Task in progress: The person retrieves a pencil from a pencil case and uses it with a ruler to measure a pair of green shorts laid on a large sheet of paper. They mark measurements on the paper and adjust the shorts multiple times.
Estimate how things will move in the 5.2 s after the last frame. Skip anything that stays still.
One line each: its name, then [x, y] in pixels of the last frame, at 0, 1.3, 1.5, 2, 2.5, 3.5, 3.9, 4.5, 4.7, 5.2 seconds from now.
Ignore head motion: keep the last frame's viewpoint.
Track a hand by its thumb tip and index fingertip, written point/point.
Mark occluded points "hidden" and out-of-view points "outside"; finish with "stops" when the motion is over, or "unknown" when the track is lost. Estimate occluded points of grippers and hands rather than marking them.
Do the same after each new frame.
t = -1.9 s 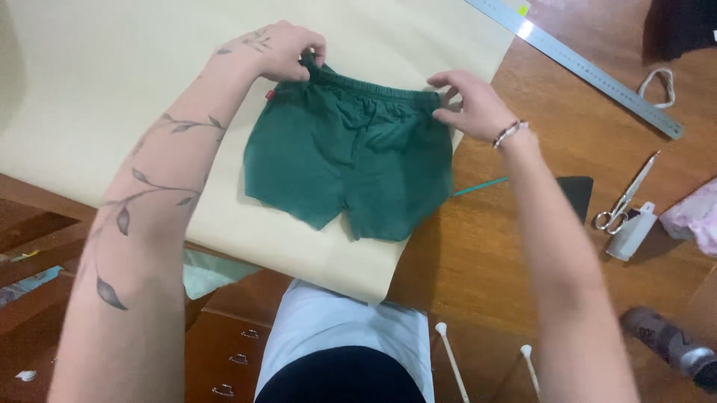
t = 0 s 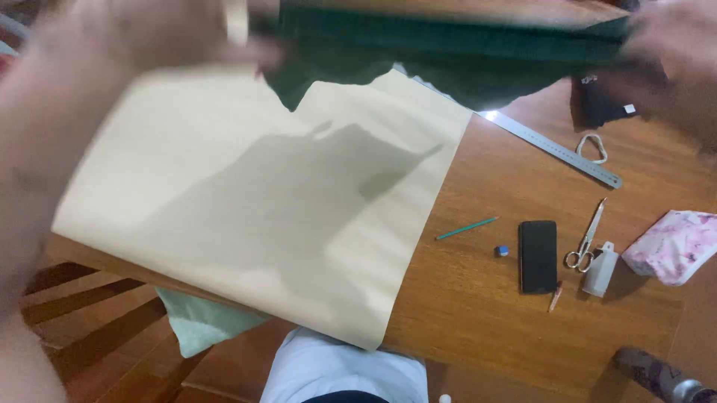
green shorts: [443, 50] [374, 200] [373, 197] [374, 198] [375, 198] [375, 197] [375, 197] [375, 196] [373, 197] [415, 149]
left hand: [287, 89]/[280, 78] [323, 133]/[288, 137] [320, 128]/[287, 129] [317, 128]/[286, 128] [316, 127]/[289, 129] [317, 125]/[289, 129] [317, 127]/[288, 129] [318, 126]/[289, 129] [323, 130]/[292, 133] [344, 137]/[338, 125]
right hand: [567, 112]/[606, 107] [458, 156]/[461, 173] [457, 153]/[464, 173] [458, 151]/[467, 169] [458, 151]/[468, 167] [459, 149]/[473, 167] [459, 150]/[476, 167] [458, 147]/[474, 167] [454, 150]/[469, 167] [490, 148]/[506, 135]

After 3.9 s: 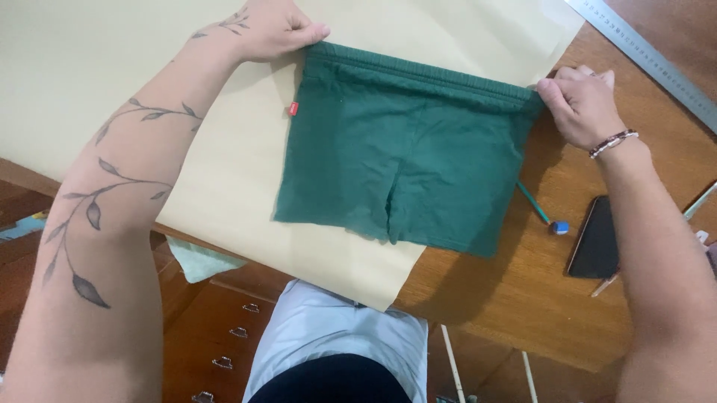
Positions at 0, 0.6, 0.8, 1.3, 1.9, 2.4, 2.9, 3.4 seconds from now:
green shorts: [406, 147] [406, 146] [403, 148] [510, 124] [529, 272] [626, 137] [459, 80] [460, 82]
left hand: [329, 29]/[281, 32] [329, 28]/[282, 33] [337, 37]/[287, 41] [370, 99]/[359, 74] [471, 311]/[430, 142] [542, 173]/[589, 171] [376, 162]/[396, 158] [381, 171]/[395, 159]
right hand: [542, 81]/[561, 112] [543, 78]/[558, 111] [537, 84]/[551, 111] [647, 124]/[702, 106] [568, 310]/[606, 295] [686, 190]/[675, 196] [458, 179]/[444, 174] [459, 188]/[444, 181]

